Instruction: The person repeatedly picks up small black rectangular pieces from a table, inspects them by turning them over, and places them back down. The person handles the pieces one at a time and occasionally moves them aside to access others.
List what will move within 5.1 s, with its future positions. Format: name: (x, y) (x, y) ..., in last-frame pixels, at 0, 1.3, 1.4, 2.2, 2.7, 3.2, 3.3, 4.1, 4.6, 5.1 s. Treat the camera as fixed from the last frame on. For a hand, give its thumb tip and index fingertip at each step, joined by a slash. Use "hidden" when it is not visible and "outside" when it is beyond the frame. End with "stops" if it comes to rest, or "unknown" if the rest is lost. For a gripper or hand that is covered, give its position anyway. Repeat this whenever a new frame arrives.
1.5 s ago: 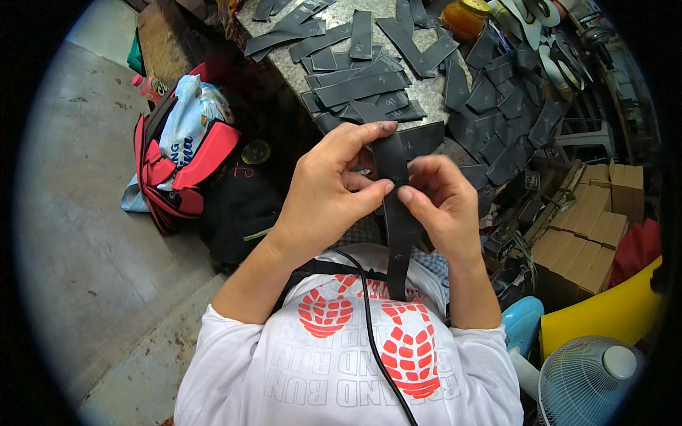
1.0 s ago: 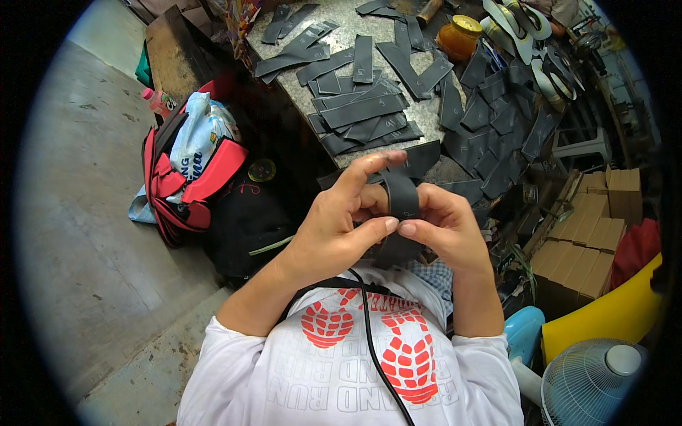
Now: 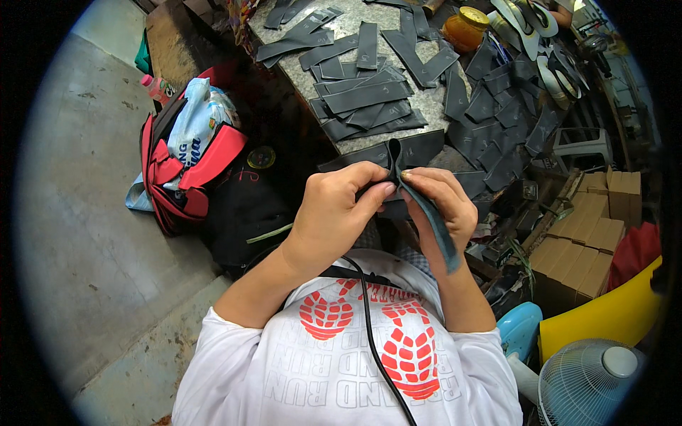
long black joined strip: (403, 176) (407, 190) (410, 187) (401, 176) (389, 162) (432, 183) (450, 183) (499, 159) (409, 13) outside
left hand: (387, 188)/(385, 179) (381, 188)/(383, 182) (381, 191)/(385, 184) (381, 177)/(397, 189) (372, 183)/(384, 177) (368, 197)/(373, 186) (377, 207)/(378, 197) (396, 177)/(395, 177) (296, 36)/(293, 48) outside/(309, 0)
right hand: (403, 198)/(408, 177) (420, 196)/(414, 169) (421, 188)/(417, 166) (439, 132)/(431, 139) (419, 172)/(435, 114) (466, 158)/(462, 144) (496, 156)/(490, 155) (569, 152)/(567, 147) (475, 4)/(476, 10) outside

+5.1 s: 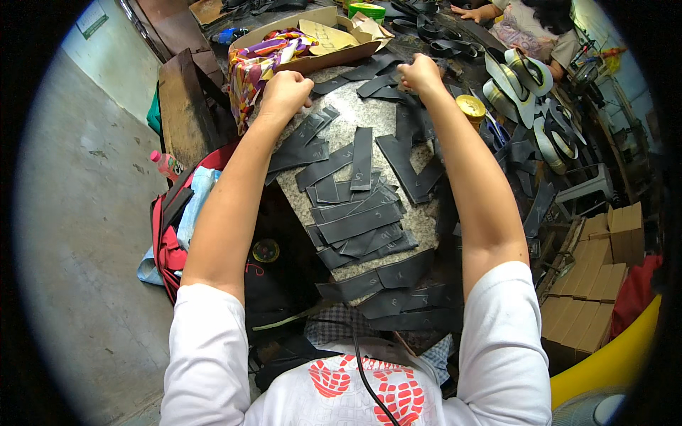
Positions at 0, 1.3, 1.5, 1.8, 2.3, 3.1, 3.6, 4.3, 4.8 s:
long black joined strip: (362, 72) (349, 89) stops
small black rectangular piece: hidden hidden hidden hidden hidden hidden (282, 114) (257, 101) (384, 310)
long black angled strip: (392, 275) (392, 275) (392, 275) (393, 275) (397, 258) (386, 266) stops
left hand: (306, 82)/(307, 91) (337, 219)/(335, 213) (338, 256)/(339, 251) (357, 294)/(362, 279) (378, 293)/(383, 270) (310, 177)/(304, 157) (298, 133)/(292, 127) (245, 99)/(253, 86) (370, 305)/(384, 277)
right hand: (394, 66)/(405, 60) (461, 179)/(456, 169) (459, 204)/(454, 193) (441, 263)/(439, 250) (404, 287)/(402, 270) (409, 276)/(408, 257) (411, 272)/(408, 256) (467, 279)/(466, 266) (388, 329)/(389, 328)

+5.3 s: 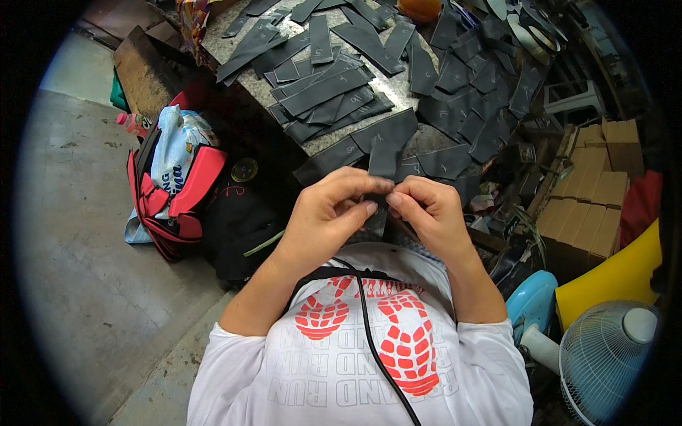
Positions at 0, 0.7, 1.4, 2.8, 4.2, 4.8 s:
small black rectangular piece: (383, 165) (321, 145) (336, 131) (365, 169) hidden hidden
long black angled strip: (368, 138) (388, 131) (372, 196) (380, 218) (383, 172) (381, 177)
left hand: (368, 209)/(382, 181) (307, 149)/(317, 128) (334, 154)/(344, 133) (361, 207)/(351, 138) (362, 172)/(359, 160) (356, 175)/(359, 162)
right hand: (393, 195)/(395, 195) (416, 131)/(427, 114) (374, 174)/(384, 168) (378, 199)/(369, 203) (380, 181)/(379, 157) (386, 184)/(377, 162)

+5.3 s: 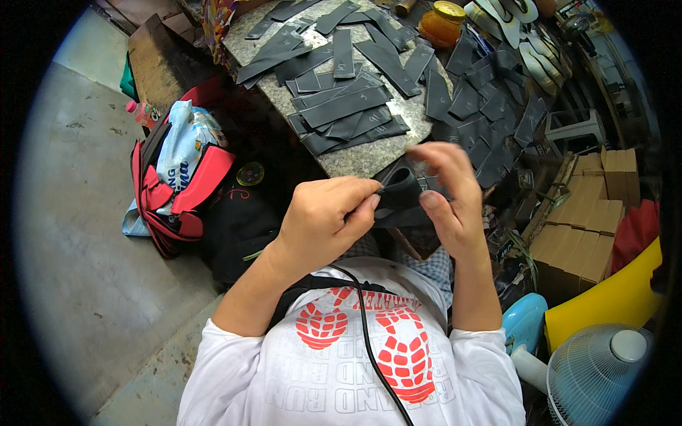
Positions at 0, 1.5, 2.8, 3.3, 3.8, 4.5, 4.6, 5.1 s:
long black angled strip: (399, 192) (447, 162) (419, 183) (470, 122) outside outside stops
left hand: (372, 202)/(375, 189) (368, 187)/(360, 188) (387, 205)/(397, 176) (362, 145)/(372, 127) (367, 140)/(374, 122) stops
right hand: (411, 193)/(414, 169) (477, 153)/(475, 136) (434, 199)/(446, 126) (494, 103)/(489, 84) outside outside outside outside

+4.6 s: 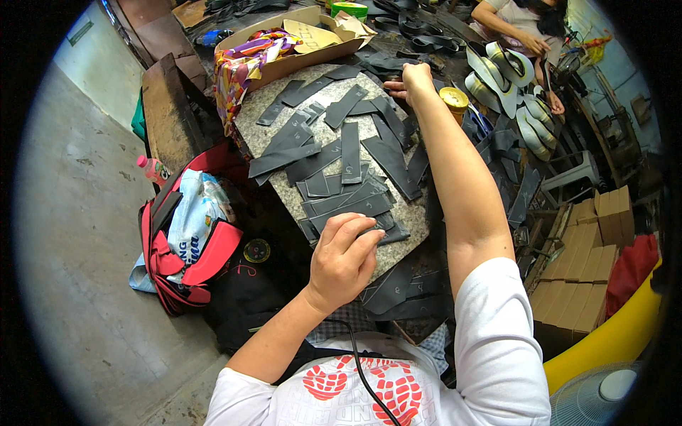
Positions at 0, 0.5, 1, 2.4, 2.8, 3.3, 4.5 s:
small black rectangular piece: (344, 106) (344, 106) (344, 106) (358, 91) (365, 234) (358, 251) (360, 244)
left hand: (372, 244)/(378, 233) (370, 245)/(378, 234) (372, 245)/(378, 234) (370, 245)/(379, 233) (349, 260)/(327, 231) (353, 251)/(345, 218) (355, 244)/(365, 230)
right hand: (403, 61)/(409, 66) (408, 62)/(420, 67) (393, 57)/(396, 47) (372, 94)/(373, 83) (382, 245)/(383, 237) (471, 266)/(471, 260) (503, 268)/(502, 263)

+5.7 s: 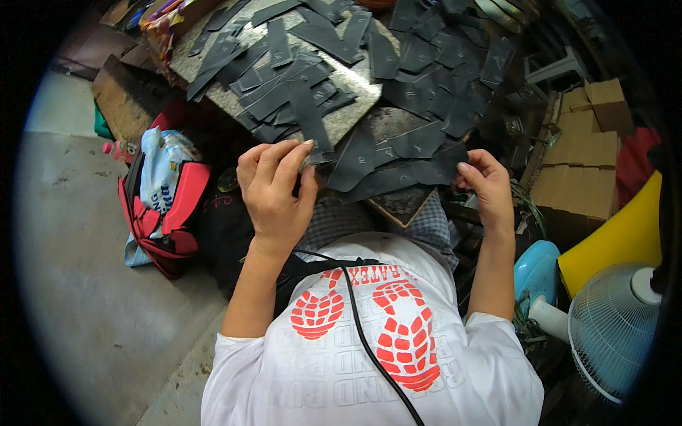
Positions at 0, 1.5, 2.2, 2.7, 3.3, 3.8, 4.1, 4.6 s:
small black rectangular piece: (310, 120) (324, 119) (307, 129) (304, 120) (336, 109) (338, 115) (342, 116) (343, 117)
long black angled strip: (384, 152) (394, 147) (409, 124) (483, 64) (389, 157) (389, 165) (378, 176) (379, 177)
left hand: (303, 167)/(308, 143) (314, 135)/(301, 129) (295, 123)/(293, 116) (384, 153)/(383, 129) (333, 124)/(344, 108) (334, 127)/(343, 110) (339, 131)/(348, 114) (341, 132)/(350, 114)
right hand: (460, 163)/(458, 159) (424, 135)/(421, 121) (435, 97)/(443, 85) (489, 85)/(514, 60) (391, 161)/(392, 114) (386, 158)/(390, 126) (375, 161)/(388, 131) (377, 156)/(391, 135)

